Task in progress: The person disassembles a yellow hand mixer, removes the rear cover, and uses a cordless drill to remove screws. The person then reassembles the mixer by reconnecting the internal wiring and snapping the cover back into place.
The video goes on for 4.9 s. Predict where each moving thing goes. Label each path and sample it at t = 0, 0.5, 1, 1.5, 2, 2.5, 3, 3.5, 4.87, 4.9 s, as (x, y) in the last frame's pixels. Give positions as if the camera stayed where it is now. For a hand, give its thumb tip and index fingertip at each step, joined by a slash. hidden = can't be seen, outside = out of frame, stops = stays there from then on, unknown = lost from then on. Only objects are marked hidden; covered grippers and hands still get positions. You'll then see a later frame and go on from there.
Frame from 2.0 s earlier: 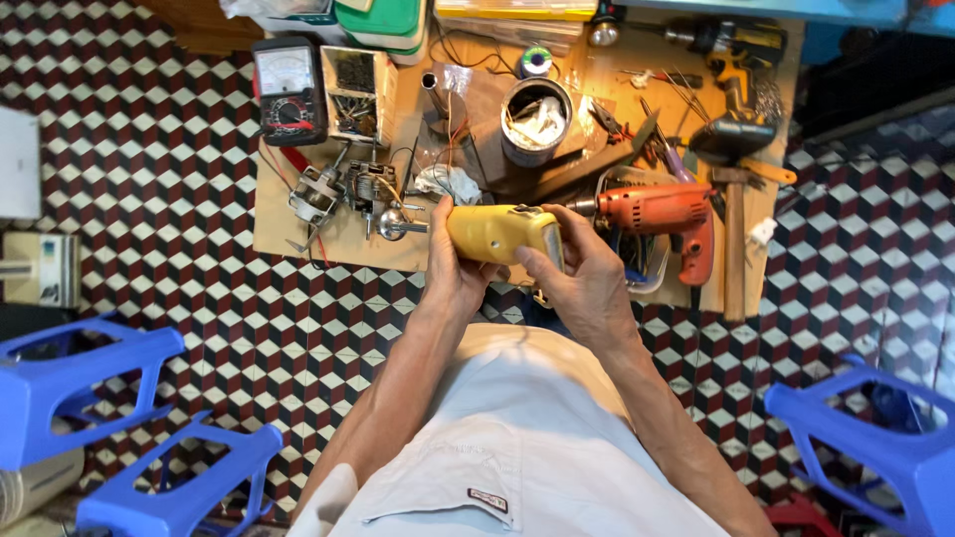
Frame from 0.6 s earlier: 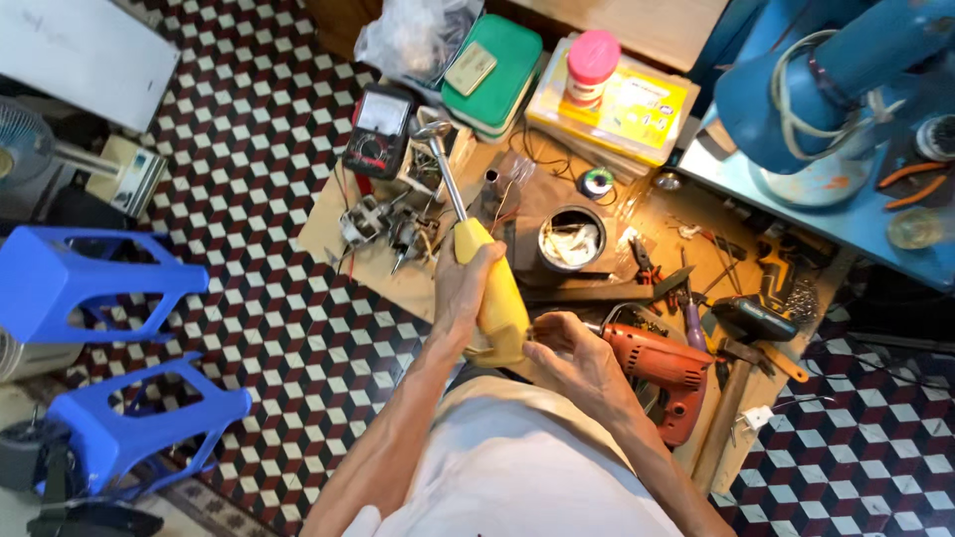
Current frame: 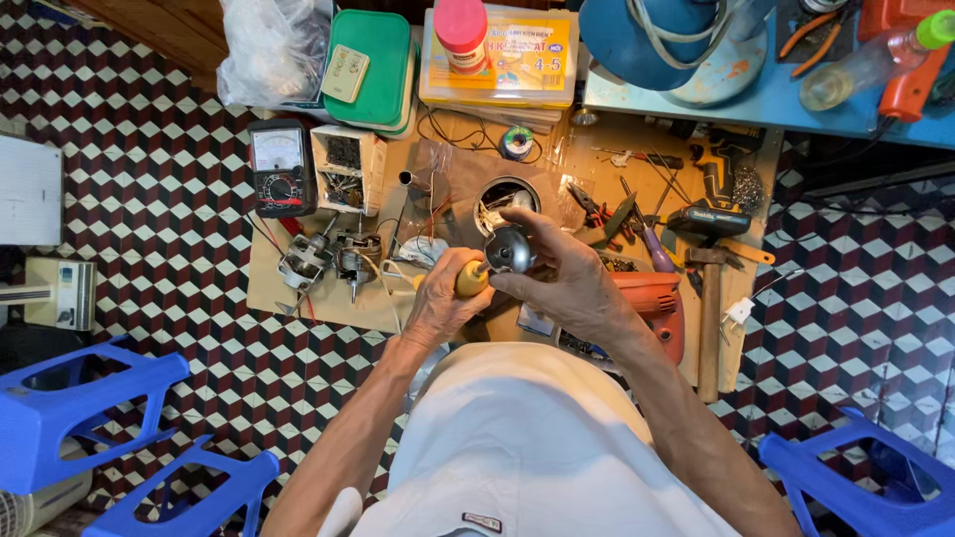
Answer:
yellow hand mixer: (467, 280) (459, 278) (432, 275) (430, 278) (432, 278) (427, 278) (431, 282) (431, 283) (415, 298) (415, 297)
left hand: (490, 290)/(479, 258) (482, 290)/(483, 265) (497, 279)/(500, 265) (498, 286)/(498, 273) (502, 287)/(502, 272) (506, 293)/(508, 281) (507, 296)/(509, 283) (505, 297)/(509, 285) (489, 297)/(475, 300) (492, 301)/(476, 304)
right hand: (497, 286)/(504, 212) (492, 293)/(506, 243) (512, 287)/(528, 250) (542, 279)/(541, 259) (545, 261)/(546, 260) (522, 312)/(512, 277) (544, 256)/(541, 254) (559, 238)/(557, 240) (471, 304)/(488, 249) (473, 311)/(486, 250)

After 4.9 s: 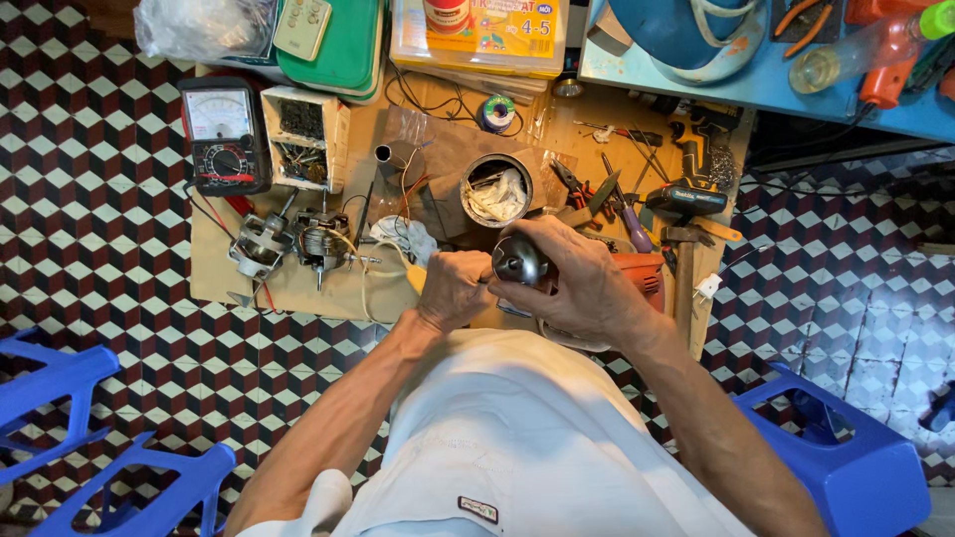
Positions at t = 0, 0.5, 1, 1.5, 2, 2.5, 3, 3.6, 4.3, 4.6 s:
yellow hand mixer: (424, 279) (475, 295) (478, 269) (502, 261) (452, 219) (345, 175) (430, 181) (388, 143) (440, 191) (459, 212)
orange corded drill: (637, 274) (637, 274) (637, 274) (637, 274) (637, 274) (637, 274) (637, 274) (637, 274) (624, 277) (658, 284)
left hand: (500, 279)/(481, 281) (454, 205)/(463, 262) (394, 181)/(423, 183) (435, 155)/(459, 167) (389, 160)/(413, 159) (319, 114)/(349, 110) (382, 143)/(399, 141) (389, 151)/(413, 142) (416, 155)/(444, 151) (425, 168)/(449, 171)
right hand: (498, 297)/(510, 230) (521, 270)/(527, 170) (478, 316)/(489, 257) (494, 308)/(512, 262) (535, 261)/(496, 254) (607, 419)/(604, 426) outside/(927, 327) (745, 235)/(769, 212) (643, 321)/(660, 295) (669, 343)/(675, 331)

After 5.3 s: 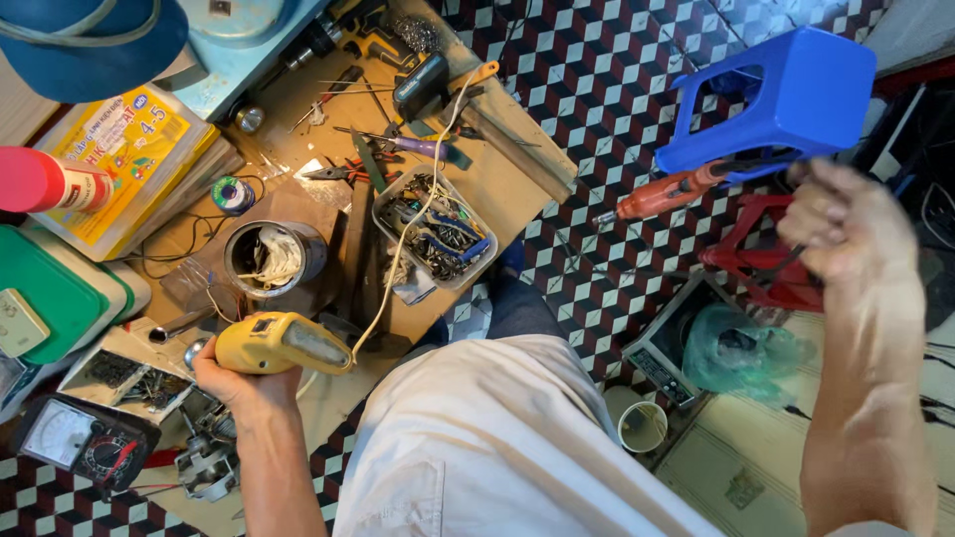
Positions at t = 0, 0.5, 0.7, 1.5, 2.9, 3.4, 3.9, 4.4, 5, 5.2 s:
yellow hand mixer: (269, 343) (270, 352) (334, 325) (368, 322) (363, 340) (355, 314) (313, 278) (300, 305) (292, 353) (297, 376)
orange corded drill: (666, 194) (651, 128) (632, 94) (614, 54) (547, 73) stops
left hand: (212, 341)/(238, 311) (234, 342)/(246, 313) (313, 306)/(301, 279) (349, 309)/(327, 300) (316, 361)/(317, 334) (306, 341)/(302, 307) (259, 296)/(259, 265) (250, 332)/(249, 298) (250, 387)/(246, 351) (254, 407)/(246, 373)
right hand: (820, 155)/(796, 169) (717, 93)/(707, 112) (670, 77)/(663, 93) (654, 24)/outside (618, 189)/(622, 184) (546, 220)/(567, 227) (527, 184)/(541, 196) (621, 150)/(634, 153) (569, 76)/(576, 60) (544, 104)/(546, 81)

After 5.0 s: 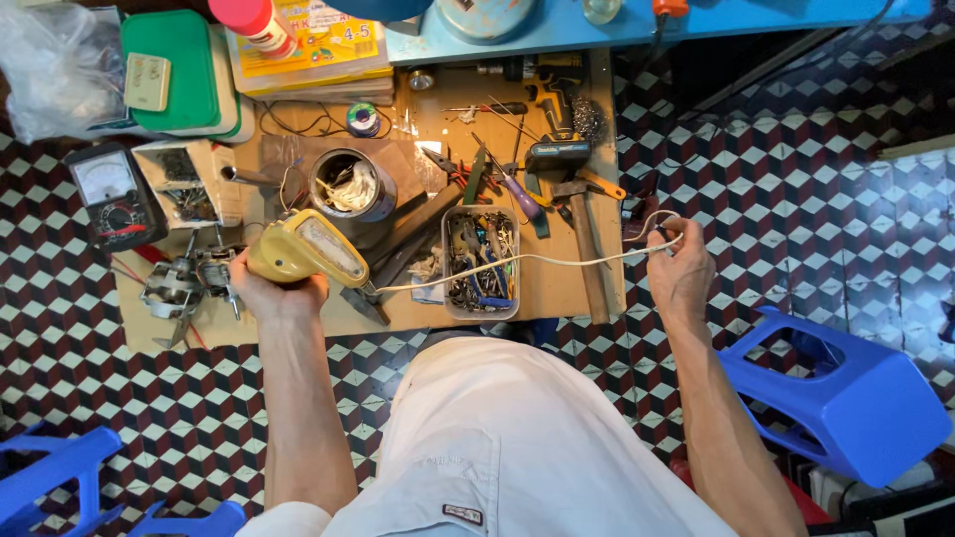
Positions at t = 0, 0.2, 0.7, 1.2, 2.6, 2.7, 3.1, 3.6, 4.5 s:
yellow hand mixer: (298, 251) (286, 269) (302, 289) (296, 303) (322, 265) (320, 273) (338, 246) (333, 234) (332, 231)
yellow and black cordless drill: (554, 97) (554, 97) (554, 97) (564, 91) (603, 216) (613, 235) (546, 234) (442, 243) (363, 231)
left hand: (247, 249)/(268, 222) (235, 265)/(253, 237) (247, 272)/(268, 256) (241, 275)/(268, 270) (271, 248)/(295, 230) (276, 248)/(300, 233) (293, 235)/(314, 220) (285, 216)/(307, 205) (277, 215)/(307, 210)
right hand: (654, 233)/(667, 227) (621, 237)/(635, 224) (575, 147)/(576, 138) (558, 112)/(583, 90) (572, 273)/(588, 231) (612, 242)/(592, 219) (540, 241)/(541, 224) (447, 277)/(455, 243) (376, 277)/(385, 234)

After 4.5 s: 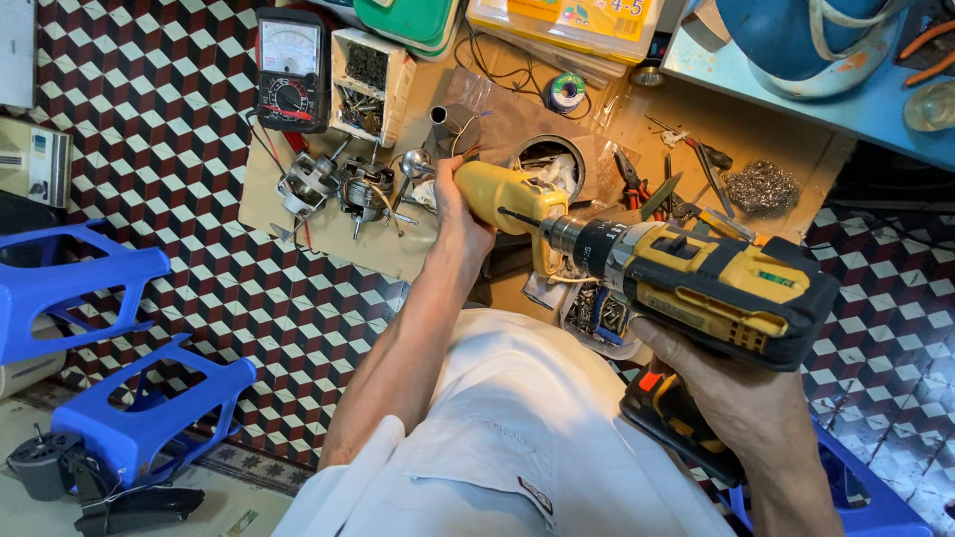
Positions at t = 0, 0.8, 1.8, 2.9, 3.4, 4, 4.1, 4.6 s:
yellow hand mixer: (500, 195) (500, 206) (489, 203) (497, 200) (497, 199) (501, 197) (501, 201) (539, 188)
yellow and black cordless drill: (701, 306) (692, 304) (656, 300) (682, 298) (681, 298) (730, 310) (750, 315) (832, 336)
left hand: (455, 154)/(483, 160) (454, 171)/(477, 173) (445, 170)/(474, 165) (449, 165)/(474, 161) (452, 165)/(478, 159) (448, 167)/(472, 170) (447, 171)/(469, 174) (477, 158)/(484, 173)
right hand: (644, 332)/(660, 285) (635, 323)/(639, 312) (600, 333)/(604, 288) (622, 320)/(632, 307) (627, 328)/(633, 298) (667, 321)/(673, 288) (684, 320)/(693, 290) (765, 337)/(774, 296)

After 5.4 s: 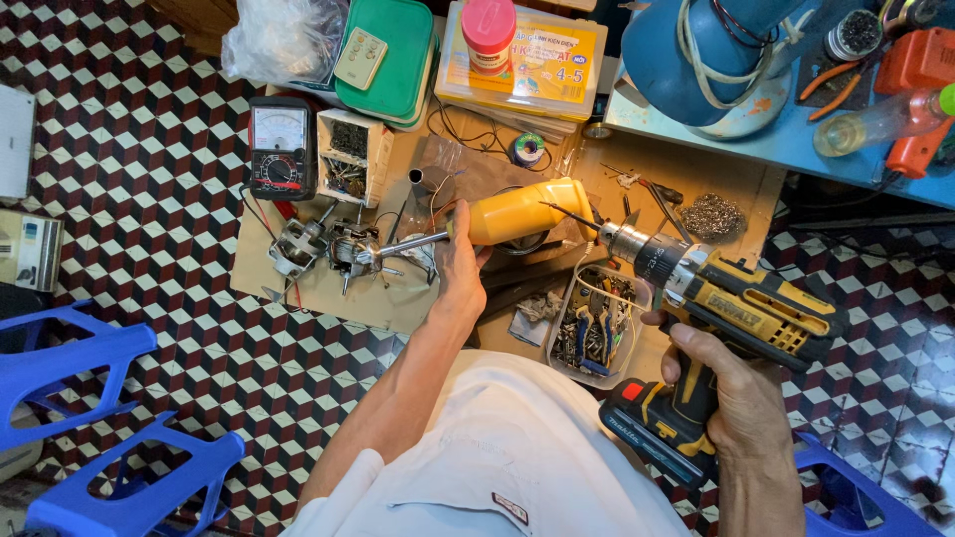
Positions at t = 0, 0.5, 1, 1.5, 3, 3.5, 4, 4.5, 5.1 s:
yellow and black cordless drill: (724, 321) (713, 322) (715, 319) (712, 316) (813, 350) (815, 343) (816, 343) (770, 349) (741, 368)
left hand: (458, 207)/(461, 209) (499, 247)/(504, 236) (534, 191)/(543, 188) (500, 174)/(506, 176) (645, 111)/(639, 118) (666, 96)/(652, 97) (651, 110)/(652, 111) (543, 268)/(557, 185) (514, 263)/(523, 198)
right hand: (677, 333)/(678, 302) (671, 331)/(668, 297) (676, 334)/(670, 301) (671, 326)/(667, 289) (781, 347)/(780, 320) (788, 343)/(781, 318) (787, 340)/(787, 312) (740, 348)/(732, 321) (712, 375)/(701, 347)

